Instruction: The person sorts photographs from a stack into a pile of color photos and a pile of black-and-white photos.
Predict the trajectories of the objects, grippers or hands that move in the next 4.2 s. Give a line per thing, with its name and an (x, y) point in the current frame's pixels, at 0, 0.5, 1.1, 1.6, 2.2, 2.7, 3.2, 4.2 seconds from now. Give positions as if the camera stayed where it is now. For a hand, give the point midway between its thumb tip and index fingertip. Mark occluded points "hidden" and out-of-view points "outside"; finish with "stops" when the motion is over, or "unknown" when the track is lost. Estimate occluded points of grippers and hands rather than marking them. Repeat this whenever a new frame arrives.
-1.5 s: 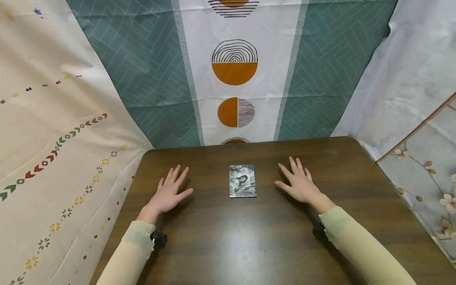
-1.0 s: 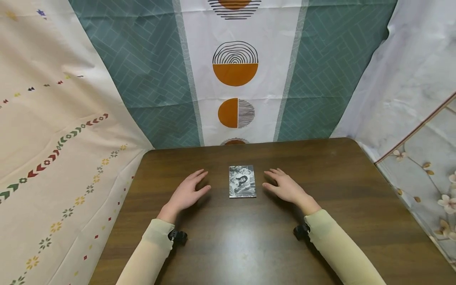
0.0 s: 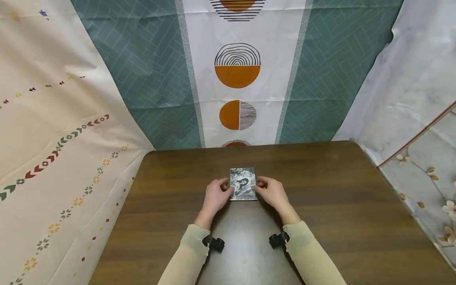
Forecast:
black-and-white photo: (243, 184) (243, 184) (243, 183) (242, 179) (242, 179) (229, 181) (201, 184) (190, 185)
left hand: (229, 184) (231, 186) (230, 184) (229, 181) (229, 181) (215, 183) (188, 185) (178, 189)
right hand: (254, 183) (253, 185) (252, 184) (252, 180) (252, 180) (237, 184) (209, 186) (198, 192)

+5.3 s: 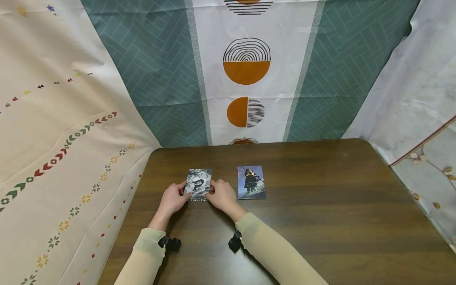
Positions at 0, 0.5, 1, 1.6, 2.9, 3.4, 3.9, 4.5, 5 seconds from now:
left hand: (186, 188) (186, 188) (184, 187) (199, 182) (237, 186) stops
right hand: (205, 188) (206, 189) (206, 188) (224, 179) (263, 184) stops

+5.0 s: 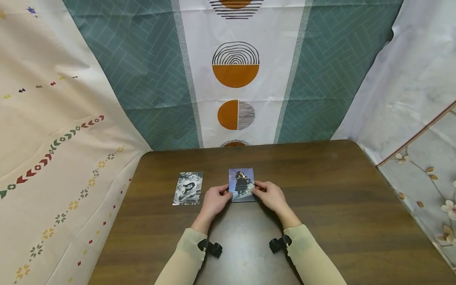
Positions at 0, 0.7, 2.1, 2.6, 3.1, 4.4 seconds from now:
blue-purple photo of a figure in black: (242, 184) (242, 185) (243, 179) (262, 181) (285, 181) (294, 184)
left hand: (228, 190) (229, 191) (230, 187) (250, 189) (273, 188) (281, 195)
right hand: (252, 187) (252, 187) (253, 183) (273, 182) (297, 183) (305, 187)

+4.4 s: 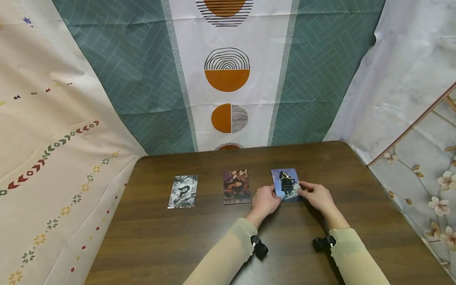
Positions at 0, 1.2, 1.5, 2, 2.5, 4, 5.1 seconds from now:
left hand: (275, 196) (275, 191) (273, 190) (258, 184) (234, 185) (224, 190) (224, 188)
right hand: (298, 187) (298, 187) (298, 186) (285, 181) (261, 181) (246, 187) (247, 185)

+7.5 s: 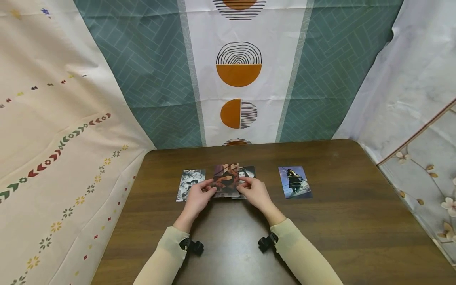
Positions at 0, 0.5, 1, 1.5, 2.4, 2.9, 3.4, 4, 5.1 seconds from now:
dark red and orange color photo: (227, 180) (211, 182) (214, 183) (241, 177) (293, 179) stops
left hand: (213, 184) (197, 187) (200, 188) (228, 182) (280, 185) (284, 187) stops
right hand: (236, 182) (221, 186) (223, 185) (251, 180) (303, 181) stops

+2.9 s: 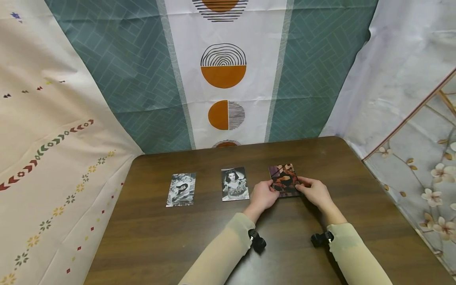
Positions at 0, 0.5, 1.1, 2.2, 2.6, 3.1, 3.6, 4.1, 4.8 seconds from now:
left hand: (273, 186) (273, 187) (273, 187) (273, 187) (270, 185) (257, 182) (232, 184) (220, 187) (222, 189)
right hand: (296, 182) (295, 183) (295, 183) (294, 182) (294, 180) (281, 178) (259, 181) (245, 185) (245, 186)

